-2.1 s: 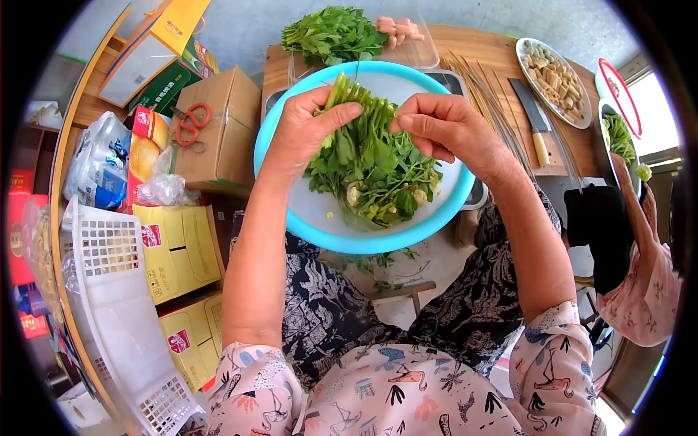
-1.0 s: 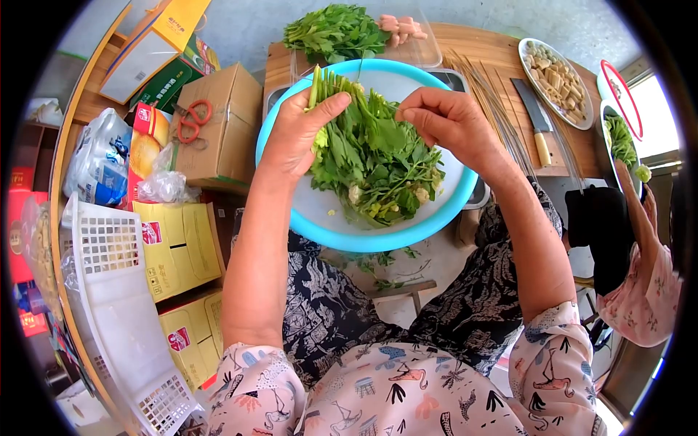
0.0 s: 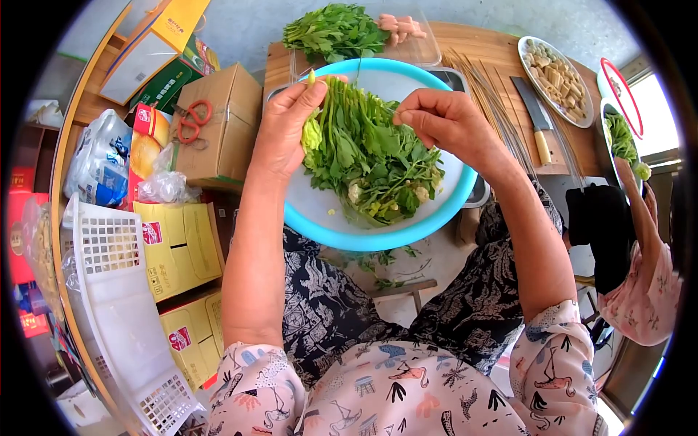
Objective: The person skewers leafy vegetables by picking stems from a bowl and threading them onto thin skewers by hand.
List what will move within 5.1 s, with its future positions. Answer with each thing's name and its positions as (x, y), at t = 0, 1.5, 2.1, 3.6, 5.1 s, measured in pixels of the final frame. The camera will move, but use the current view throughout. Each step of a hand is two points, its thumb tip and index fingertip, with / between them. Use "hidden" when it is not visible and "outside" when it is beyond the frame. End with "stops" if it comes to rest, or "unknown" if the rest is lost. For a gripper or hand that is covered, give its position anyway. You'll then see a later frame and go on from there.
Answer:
thin skewer of leafy greens: (353, 113) (366, 125) (371, 126) (386, 79) hidden
left hand: (324, 84)/(342, 83) (345, 87)/(376, 87) (354, 89)/(380, 87) (318, 69)/(326, 58) (360, 119)/(365, 114)
right hand: (404, 119)/(403, 124) (382, 117)/(390, 108) (377, 110)/(380, 107) (442, 90)/(433, 99) unknown

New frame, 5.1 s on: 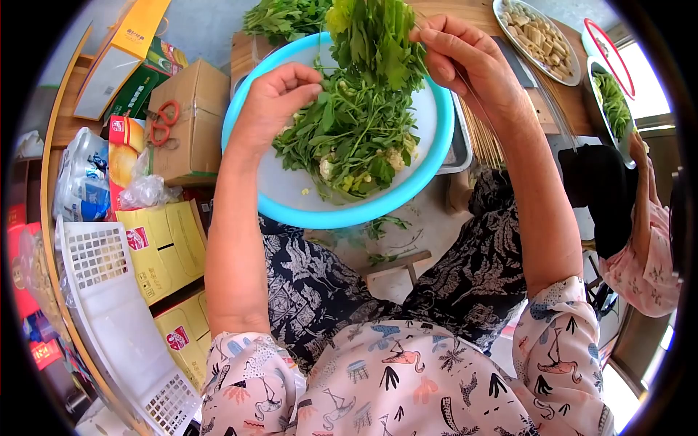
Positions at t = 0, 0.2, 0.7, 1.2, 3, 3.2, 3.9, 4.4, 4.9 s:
thin skewer of leafy greens: hidden (374, 37) (374, 33) (368, 28) (308, 81) (308, 82) (307, 80) (307, 80) (368, 24)
leafy green sprig: hidden hidden hidden (293, 65) (256, 69) (255, 70) (251, 73) (279, 74) hidden
left hand: (315, 90)/(319, 85) (294, 103)/(296, 92) (325, 106)/(329, 100) (296, 66)/(292, 55) (251, 53)/(262, 50) (251, 54)/(262, 51) (251, 58)/(259, 55) (274, 57)/(280, 53) (345, 109)/(349, 111)

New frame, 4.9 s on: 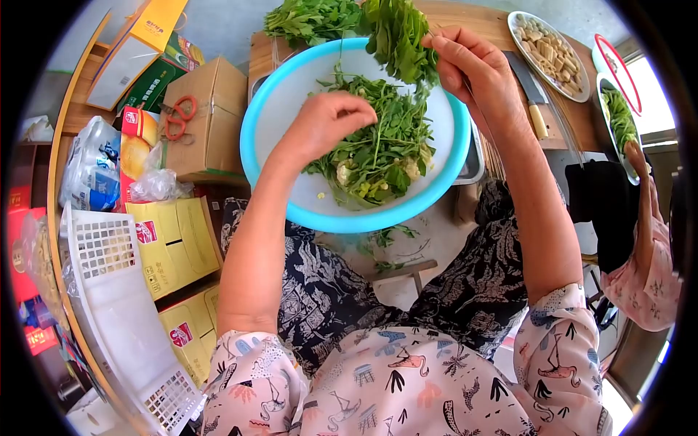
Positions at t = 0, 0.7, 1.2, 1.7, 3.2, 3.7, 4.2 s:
thin skewer of leafy greens: (398, 37) (403, 31) (348, 68) (332, 89) hidden hidden hidden
leafy green sprig: hidden (363, 91) (284, 71) (280, 75) stops
left hand: (368, 117)/(371, 119) (353, 92)/(358, 87) (275, 62)/(283, 51) (270, 59)/(280, 58) (273, 61)/(282, 58) stops
right hand: (440, 41)/(424, 43) (447, 41)/(432, 46) (399, 75)/(393, 84) (377, 100)/(376, 110) unknown

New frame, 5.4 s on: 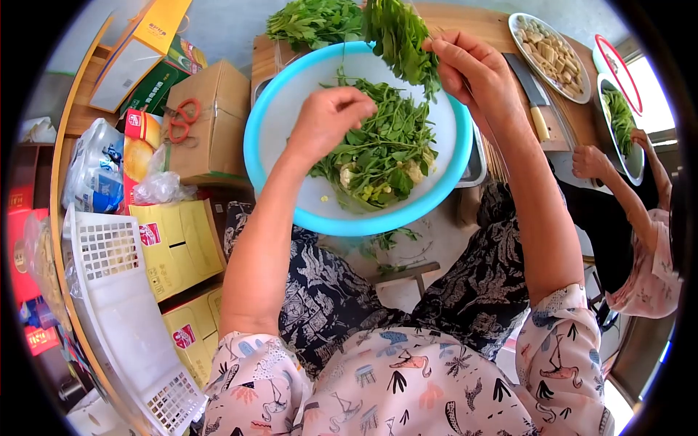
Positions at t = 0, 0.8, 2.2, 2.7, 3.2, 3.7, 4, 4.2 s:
thin skewer of leafy greens: (400, 38) (402, 46) (421, 51) (413, 54) (414, 51) (407, 54) (409, 52) (413, 50)
left hand: (369, 106)/(371, 111) (385, 146)/(385, 140) (349, 143)/(349, 131) (358, 131)/(355, 125) (346, 106)/(349, 99) (339, 114)/(344, 105) (345, 108)/(348, 103) (348, 120)/(347, 115)
right hand: (440, 44)/(426, 51) (440, 47)/(425, 49) (460, 46)/(444, 48) (455, 48)/(439, 50) (457, 46)/(441, 49) (447, 47)/(433, 51) (450, 47)/(436, 50) (454, 48)/(438, 50)

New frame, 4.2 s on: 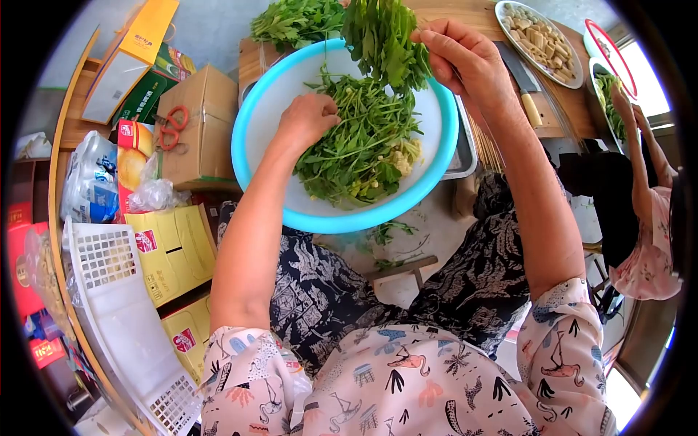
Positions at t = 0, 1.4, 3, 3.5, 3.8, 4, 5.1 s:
thin skewer of leafy greens: (386, 40) (305, 94) hidden hidden (305, 98) (312, 90) (359, 40)
left hand: (333, 116)/(331, 111) (252, 70)/(257, 67) (253, 70)/(261, 65) (253, 72)/(260, 66) (254, 73)/(260, 66) (255, 74)/(261, 67) (325, 89)/(330, 95)
right hand: (428, 34)/(412, 37) (350, 103)/(352, 111) unknown

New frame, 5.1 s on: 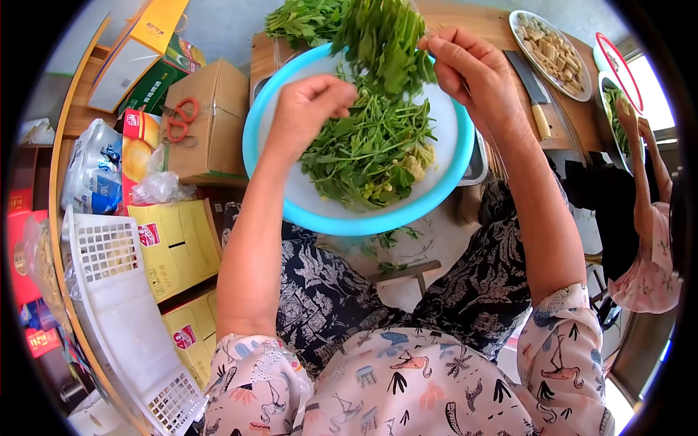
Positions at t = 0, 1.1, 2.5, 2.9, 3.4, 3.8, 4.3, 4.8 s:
thin skewer of leafy greens: (386, 44) (402, 40) (332, 87) (331, 87) (332, 88) (332, 88) (331, 89) (358, 55)
leafy green sprig: hidden (345, 93) (283, 69) (284, 70) (282, 72) (278, 77) (285, 80) hidden
left hand: (346, 91)/(350, 97) (347, 80)/(357, 75) (276, 59)/(283, 57) (278, 61)/(284, 57) (278, 62)/(283, 58) (278, 61)/(281, 56) (283, 64)/(287, 62) (298, 62)/(303, 62)
right hand: (435, 43)/(420, 49) (444, 43)/(432, 51) (378, 103)/(377, 112) stops

